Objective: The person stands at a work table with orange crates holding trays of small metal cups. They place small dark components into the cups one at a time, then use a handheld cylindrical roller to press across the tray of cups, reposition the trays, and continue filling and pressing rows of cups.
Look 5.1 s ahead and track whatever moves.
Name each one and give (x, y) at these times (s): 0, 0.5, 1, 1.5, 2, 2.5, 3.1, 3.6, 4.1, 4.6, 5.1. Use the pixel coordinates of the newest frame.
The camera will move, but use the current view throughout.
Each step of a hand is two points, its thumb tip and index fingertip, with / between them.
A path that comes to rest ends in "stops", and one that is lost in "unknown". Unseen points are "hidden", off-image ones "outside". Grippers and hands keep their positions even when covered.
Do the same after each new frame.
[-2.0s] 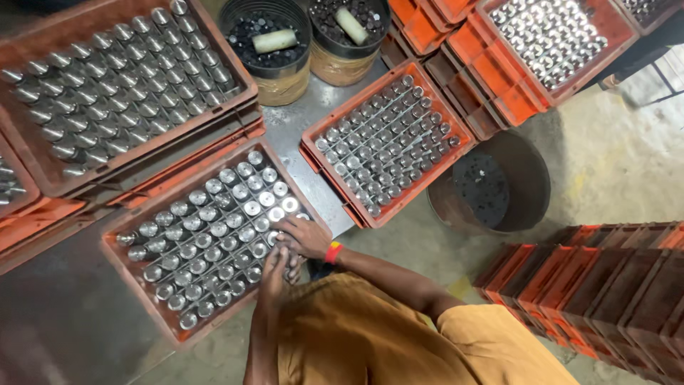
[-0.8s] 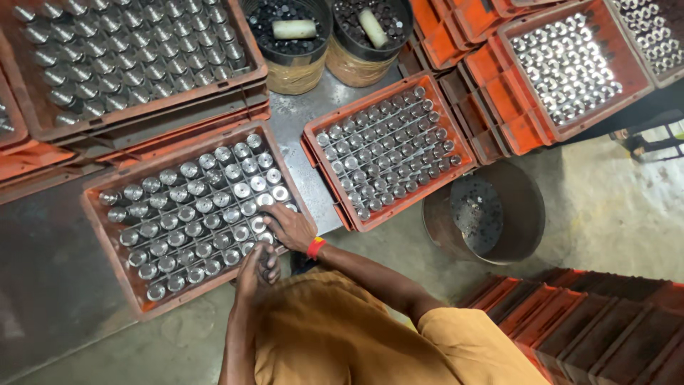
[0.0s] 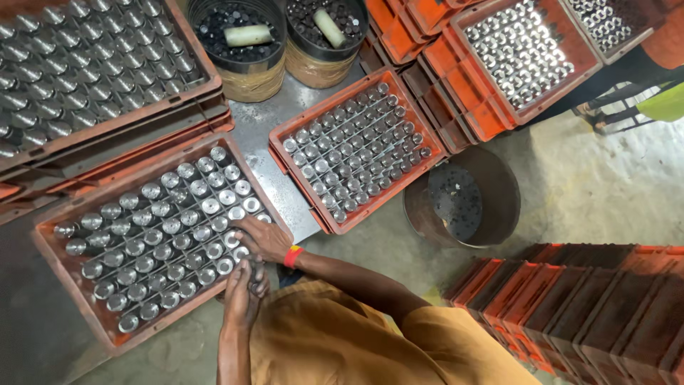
handful of small dark components: (255, 278) (261, 279) (264, 276) (262, 276) (261, 277) (260, 279) (256, 276) (246, 287) (189, 298) (155, 305) (175, 269)
left hand: (245, 262)/(259, 260) (252, 262)/(265, 262) (257, 258)/(270, 257) (254, 260)/(267, 259) (252, 262)/(265, 261) (252, 260)/(266, 261) (248, 259)/(262, 262) (232, 271)/(244, 277) (184, 289)/(183, 271) (143, 292)/(160, 286) (168, 260)/(173, 250)
right hand: (236, 237)/(232, 224) (235, 238)/(232, 224) (236, 235)/(231, 223) (235, 235)/(231, 224) (234, 235)/(230, 221) (235, 237)/(231, 223) (236, 235)/(231, 224) (244, 223)/(241, 215) (190, 295)/(181, 285) (176, 227)/(181, 223) (191, 247)/(189, 244)

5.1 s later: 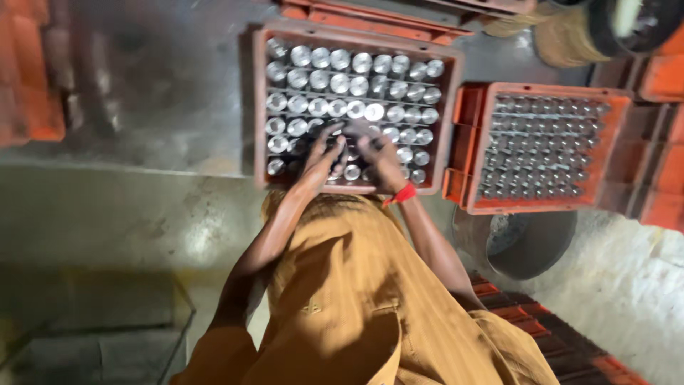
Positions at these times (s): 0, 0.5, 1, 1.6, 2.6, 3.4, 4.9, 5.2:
handful of small dark components: (338, 150) (326, 154) (341, 153) (339, 157) (344, 157) (348, 156) (367, 164) (353, 166)
left hand: (341, 140)/(343, 132) (330, 128)/(332, 136) (343, 131)/(346, 137) (342, 134)/(346, 137) (348, 133)/(355, 136) (342, 140)/(350, 136) (374, 152)/(369, 140) (359, 152)/(360, 150)
right hand: (357, 139)/(352, 133) (373, 110)/(375, 105) (369, 106)/(374, 94) (367, 103)/(376, 88) (368, 103)/(376, 91) (398, 121)/(400, 116) (377, 159)/(376, 152) (431, 122)/(435, 119)

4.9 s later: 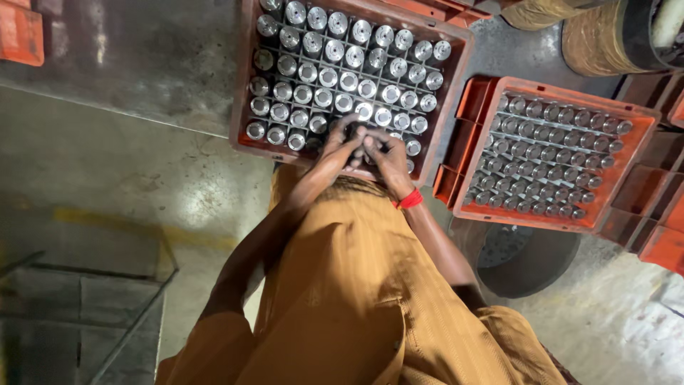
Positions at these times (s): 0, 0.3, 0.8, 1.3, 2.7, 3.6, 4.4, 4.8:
handful of small dark components: (354, 144) (339, 144) (322, 137) (312, 138) (338, 127) (233, 109) (251, 93) (249, 92)
left hand: (362, 132)/(360, 119) (348, 130)/(349, 128) (328, 126)/(321, 120) (320, 127)/(315, 125) (326, 114)/(332, 111) (222, 86)/(242, 89) (243, 64)/(254, 67) (242, 72)/(258, 63)
right hand: (365, 140)/(365, 133) (428, 109)/(434, 106) (575, 38)/(584, 27) outside (347, 106)/(344, 109) (258, 22)/(264, 16) (270, 25)/(272, 11) outside

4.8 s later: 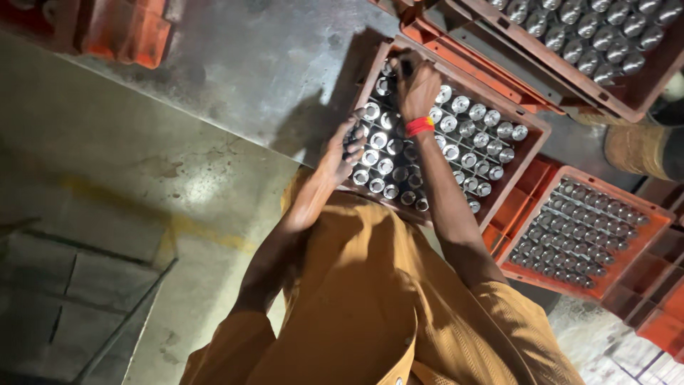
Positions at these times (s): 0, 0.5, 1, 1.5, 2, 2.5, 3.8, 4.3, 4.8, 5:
handful of small dark components: (352, 137) (358, 139) (362, 135) (358, 140) (372, 139) (373, 147) (380, 130) (374, 144) (385, 144) (372, 141)
left hand: (352, 119)/(365, 113) (357, 121)/(363, 127) (366, 119)/(367, 117) (361, 121)/(369, 123) (383, 134)/(377, 115) (378, 133)/(389, 132) (391, 125)/(388, 124) (376, 117)/(379, 131) (389, 121)/(381, 114) (378, 118)/(380, 123)
right hand: (391, 46)/(410, 50) (398, 109)/(406, 98) (411, 90)/(414, 78) (404, 68)/(412, 69) (386, 132)/(383, 123) (415, 95)/(426, 95) (394, 130)/(393, 124) (431, 101)/(444, 107) (412, 125)/(417, 118) (443, 89)/(447, 87)

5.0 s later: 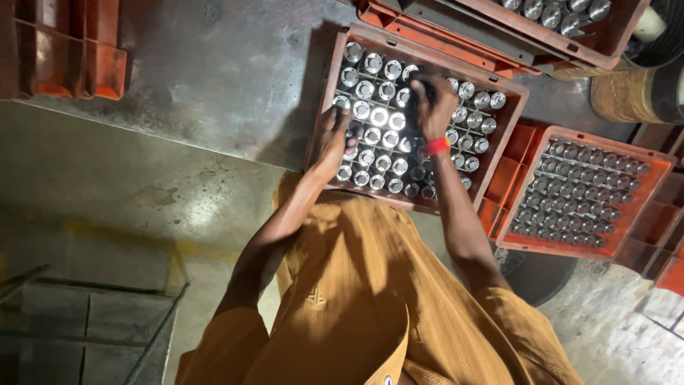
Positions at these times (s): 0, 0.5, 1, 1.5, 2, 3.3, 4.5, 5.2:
handful of small dark components: (348, 135) (370, 136) (360, 141) (361, 136) (369, 135) (390, 162) (354, 179) (399, 166)
left hand: (350, 110)/(354, 115) (379, 127)/(383, 119) (361, 119)/(367, 127) (364, 111)/(374, 121) (375, 123)/(382, 107) (402, 141)/(408, 133) (359, 166)/(363, 166) (412, 165)/(406, 145)
right hand: (408, 69)/(413, 67) (381, 127)/(376, 121) (424, 90)/(430, 92) (435, 91)/(440, 86) (416, 96)/(414, 95) (421, 180)/(431, 157) (451, 95)/(455, 89) (422, 179)/(419, 170)

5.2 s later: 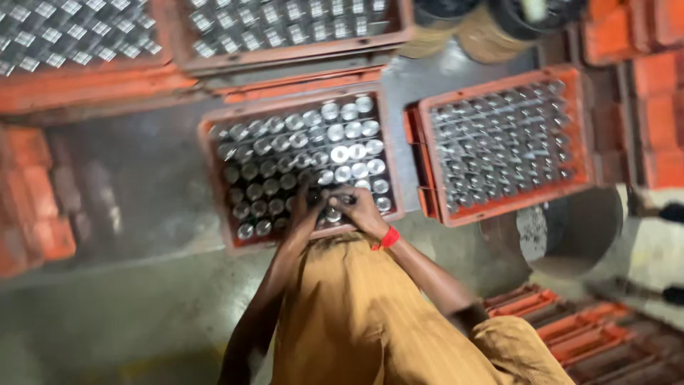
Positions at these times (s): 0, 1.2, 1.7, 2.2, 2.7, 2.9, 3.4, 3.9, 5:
orange crate of metal cups: (301, 166) (287, 169) (297, 175) (298, 175) (299, 175) (300, 175) (300, 165) stops
white cylindrical roller: (534, 9) (534, 9) (534, 9) outside stops
handful of small dark components: (315, 198) hidden hidden hidden hidden hidden (379, 142) (324, 191) (321, 192)
left hand: (323, 193)/(315, 178) (219, 156)/(212, 175) (219, 159)/(214, 165) (217, 163)/(209, 171) (217, 163)/(208, 168) (211, 163)/(198, 166) (312, 161)/(311, 152) (315, 167)/(329, 161) (311, 170)/(325, 178)
right hand: (332, 201)/(329, 194) (513, 149)/(468, 123) outside outside outside outside (380, 117)/(375, 127) (316, 173)/(312, 171) (332, 153)/(338, 145)

